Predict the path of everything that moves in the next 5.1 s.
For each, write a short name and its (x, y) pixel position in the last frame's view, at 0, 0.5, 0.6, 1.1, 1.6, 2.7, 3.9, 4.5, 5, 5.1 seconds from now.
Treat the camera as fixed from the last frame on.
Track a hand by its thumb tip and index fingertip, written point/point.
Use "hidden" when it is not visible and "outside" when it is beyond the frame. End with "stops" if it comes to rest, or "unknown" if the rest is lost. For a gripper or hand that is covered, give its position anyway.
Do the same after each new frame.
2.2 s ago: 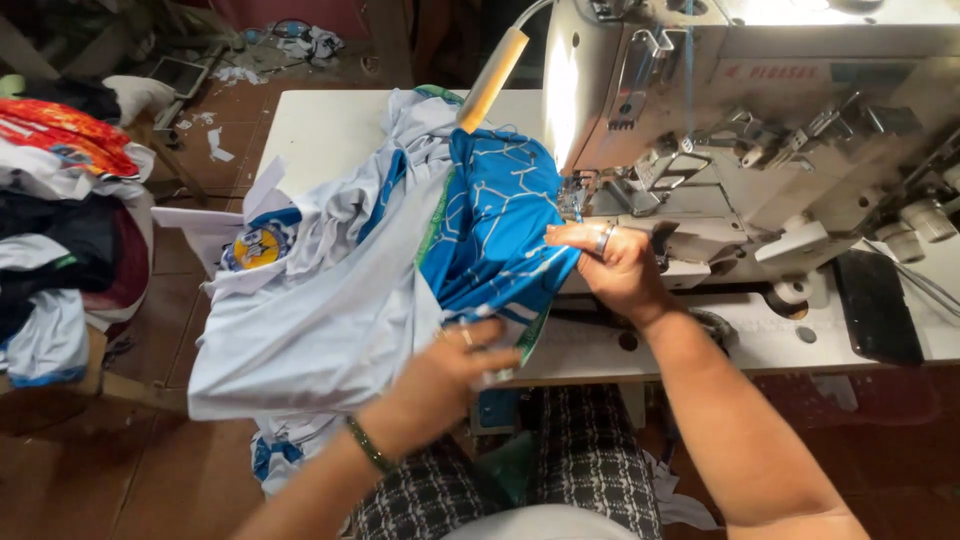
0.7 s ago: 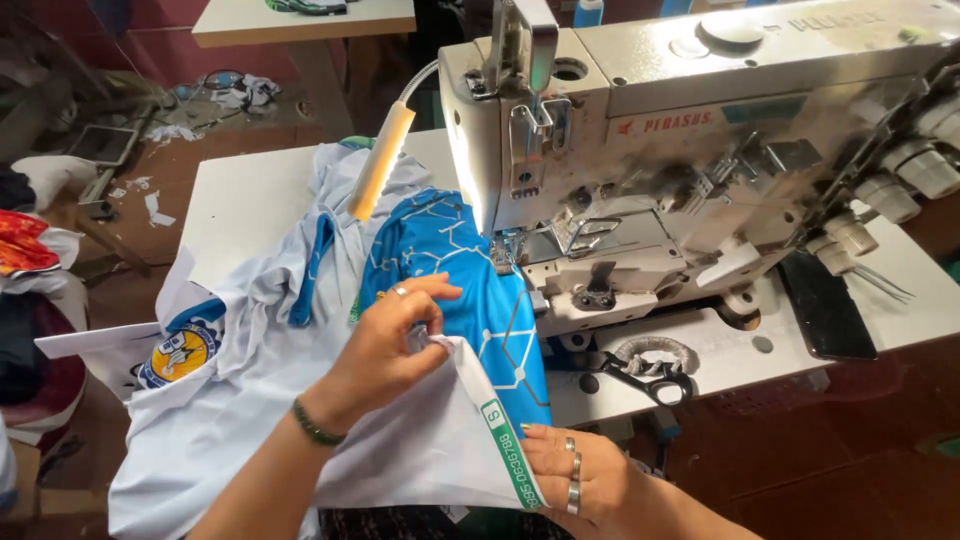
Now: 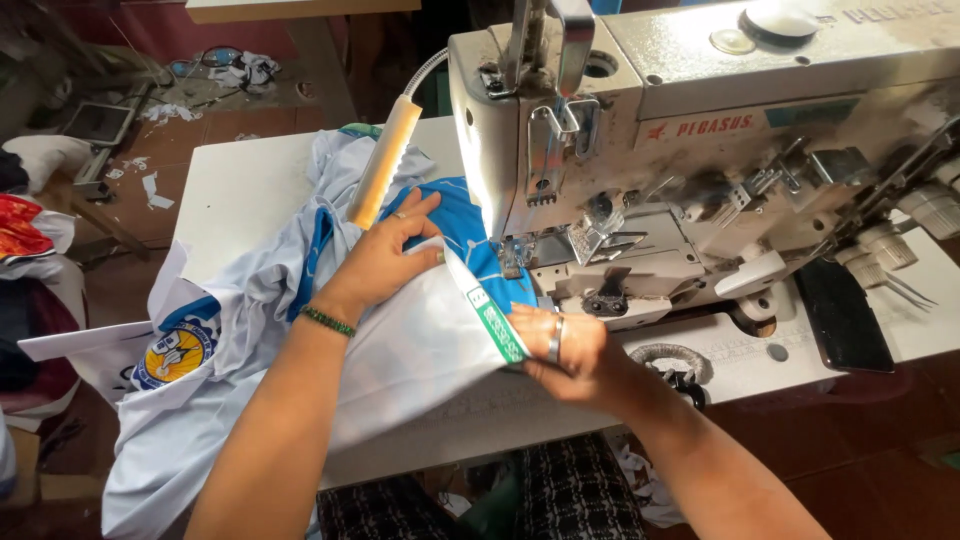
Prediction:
white and blue sports jersey: (353, 330) (281, 362) (272, 377) (291, 432) (332, 354) (259, 414) (292, 424) (298, 407) (326, 377) (327, 368)
left hand: (447, 258)/(441, 247) (372, 449)/(426, 436) (375, 484)/(424, 493) outside (484, 317)/(477, 271) (137, 399)/(122, 379) outside outside (480, 368)/(466, 363) (481, 361)/(464, 358)
right hand: (511, 360)/(499, 350) (541, 341)/(492, 342) (536, 339)/(490, 342) (500, 509)/(480, 519) (535, 461)/(511, 453) (509, 338)/(506, 343) (513, 525)/(491, 497) outside/(505, 524) (527, 536)/(526, 526) (533, 527)/(526, 517)

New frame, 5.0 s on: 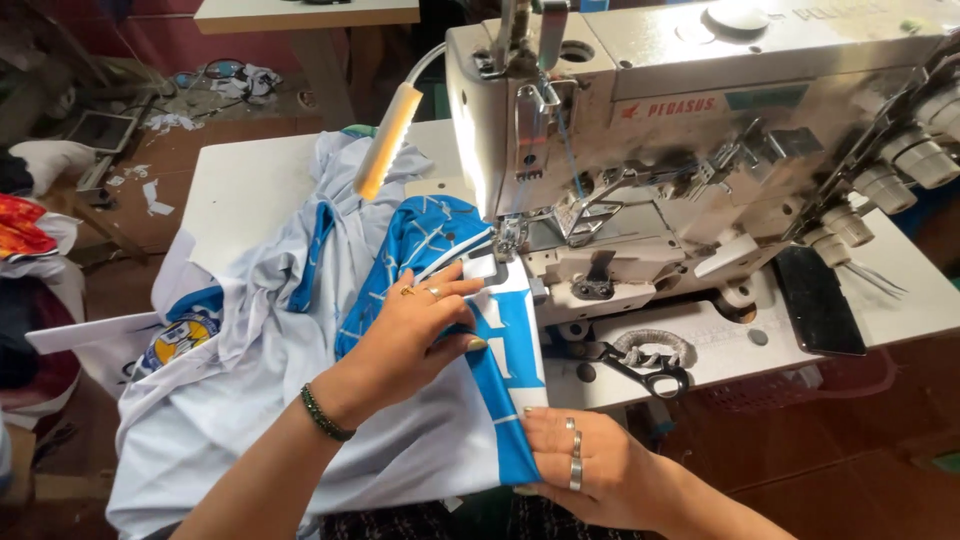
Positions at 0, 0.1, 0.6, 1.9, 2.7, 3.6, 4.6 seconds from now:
white and blue sports jersey: (330, 342) (331, 335) (319, 295) (315, 385) (318, 305) (321, 292) (281, 351)
left hand: (474, 343)/(462, 338) (476, 337)/(459, 334) (463, 266)/(459, 259) outside (466, 280)/(452, 257) (490, 270)/(462, 235) (143, 272)/(155, 257)
right hand: (517, 480)/(516, 474) (522, 471)/(516, 465) (507, 358)/(495, 345) (525, 466)/(490, 468) (525, 396)/(505, 394) (511, 345)/(493, 324) (520, 317)/(490, 315)

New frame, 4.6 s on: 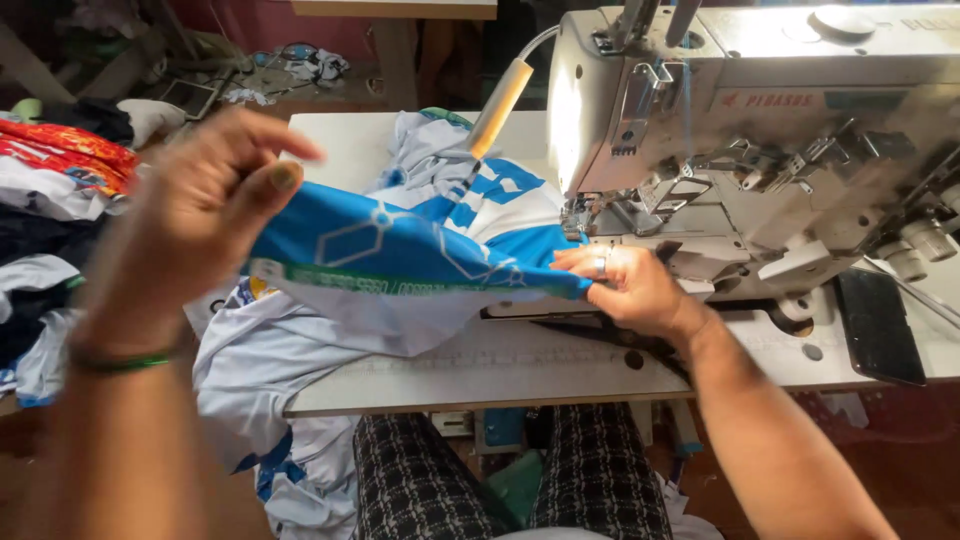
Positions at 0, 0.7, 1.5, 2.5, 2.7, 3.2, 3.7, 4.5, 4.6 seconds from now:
white and blue sports jersey: (382, 278) (365, 304) (392, 306) (403, 276) (398, 253) (432, 281) (384, 289) (403, 261) (399, 255)
left hand: (303, 181)/(308, 173) (261, 246)/(271, 235) (321, 273)/(320, 276) (532, 244)/(519, 247) (525, 219)/(521, 217) (478, 196)/(475, 191) (535, 375)/(508, 376) (551, 262)/(535, 237) (551, 241)/(534, 216)
right hand: (588, 286)/(558, 282) (584, 262)/(567, 269) (557, 327)/(548, 318) (589, 362)/(573, 342) (576, 321)/(565, 309) (572, 283)/(562, 281) (546, 360)/(530, 354) (585, 396)/(563, 375) (585, 364)/(561, 345)

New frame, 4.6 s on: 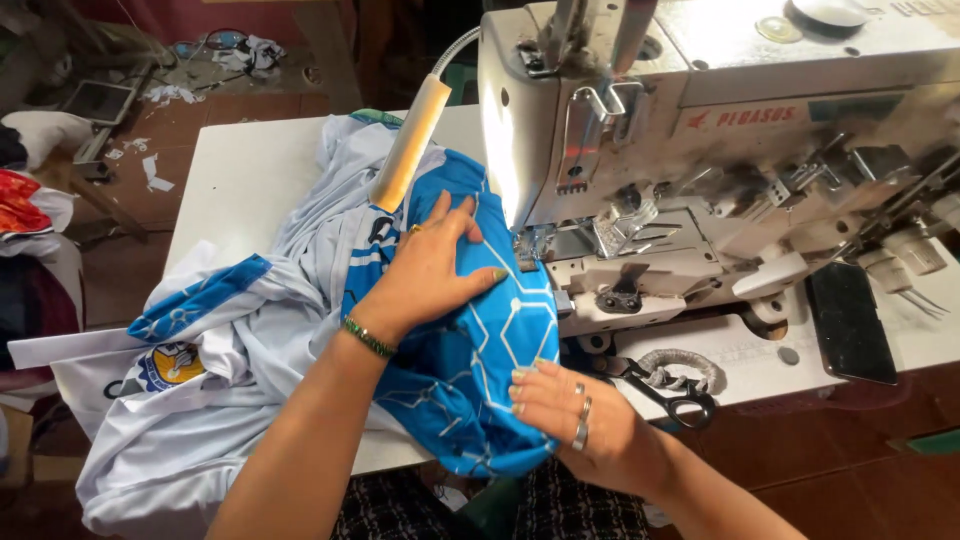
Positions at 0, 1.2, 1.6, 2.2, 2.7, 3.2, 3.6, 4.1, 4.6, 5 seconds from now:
white and blue sports jersey: (318, 315) (333, 374) (281, 389) (366, 312) (343, 326) (370, 336) (345, 283) (333, 366) (334, 325) (337, 339)
left hand: (502, 273)/(481, 241) (329, 365)/(335, 356) outside (408, 414)/(401, 415) (478, 317)/(455, 310) (458, 242)/(442, 231) (452, 410)/(425, 419) (513, 340)/(500, 329) (497, 272)/(481, 256) (520, 301)/(505, 280)
right hand: (548, 425)/(519, 408) (518, 325)/(497, 329) (491, 454)/(473, 444) outside/(527, 533) (546, 478)/(532, 464) (529, 357)/(522, 345) (533, 345)/(512, 347) (555, 457)/(536, 441) (555, 386)/(535, 372) (551, 417)/(546, 408)

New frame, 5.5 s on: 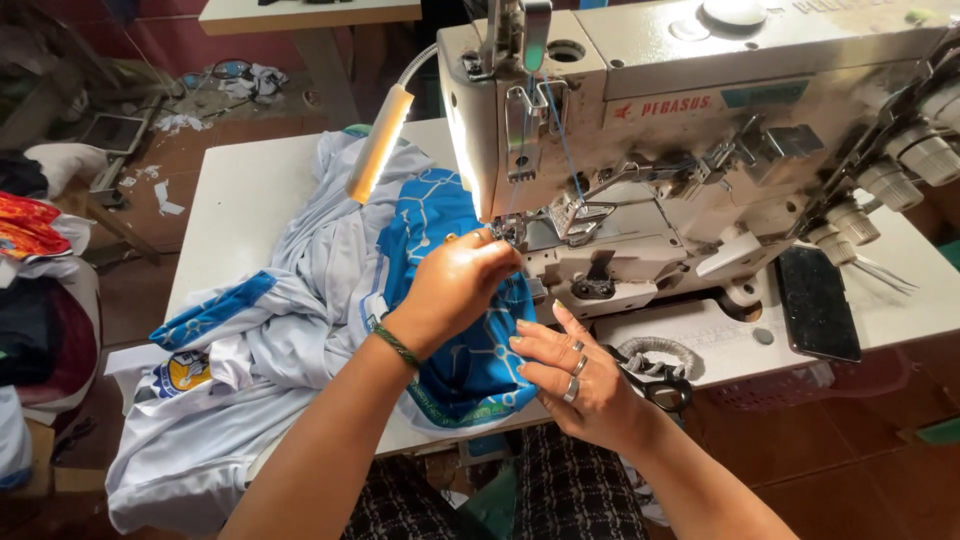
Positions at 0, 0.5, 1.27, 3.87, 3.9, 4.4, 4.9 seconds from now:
white and blue sports jersey: (330, 315) (325, 309) (315, 298) (322, 306) (358, 294) (316, 298) (271, 320)
large black tailor scissors: (645, 372) (645, 372) (645, 372) (645, 372) (645, 372) (577, 355) (621, 391)
left hand: (507, 269)/(511, 271) (486, 305)/(478, 285) (482, 269)/(472, 242) (465, 238)/(441, 209) (470, 238)/(431, 202) (447, 180)/(458, 171) (417, 206)/(384, 180)
right hand: (534, 389)/(520, 373) (537, 383)/(520, 368) (515, 342)/(508, 328) (630, 324)/(607, 300) (660, 336)/(638, 308) (667, 396)/(637, 361) (702, 451)/(664, 393)

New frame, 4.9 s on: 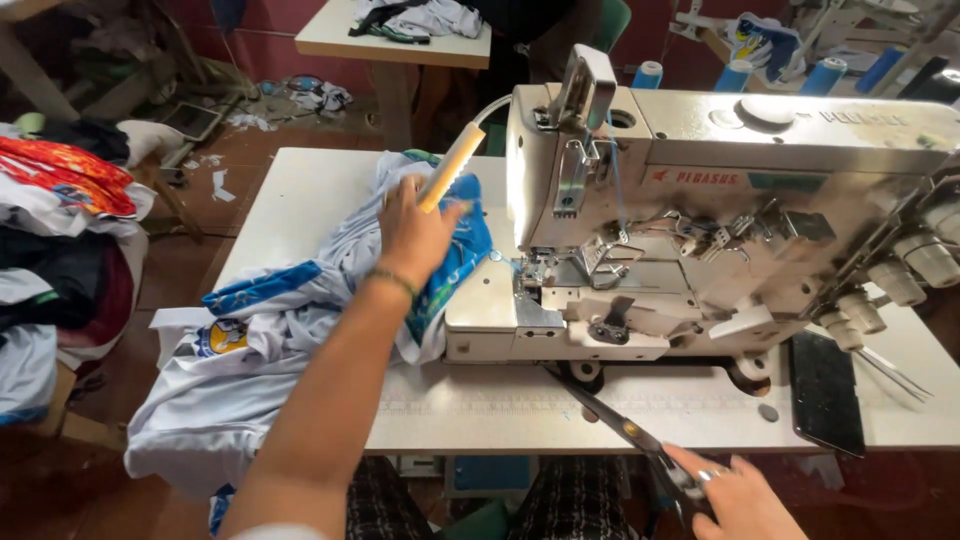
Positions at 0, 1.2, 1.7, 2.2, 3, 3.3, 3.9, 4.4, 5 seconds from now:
white and blue sports jersey: (322, 307) (330, 323) (329, 316) (319, 314) (330, 318) (333, 306) (318, 326) (321, 349) (300, 363)
large black tailor scissors: (636, 434) (499, 381) (557, 406) (537, 397) (553, 434) (565, 421) (514, 417) (458, 493) outside
left hand: (471, 230)/(446, 204) (466, 295)/(465, 300) (469, 313)/(485, 292) (445, 292)/(462, 270) (474, 316)/(493, 299) (466, 322)/(476, 328) (413, 351)/(411, 343) (375, 414)/(376, 408) (354, 453)/(359, 455)
right hand: (706, 521)/(675, 455) (607, 425)/(530, 418) (688, 473)/(611, 449) (619, 488)/(596, 432) outside/(604, 469) (638, 479)/(590, 459) (616, 492)/(559, 447) (561, 507)/(517, 486) outside

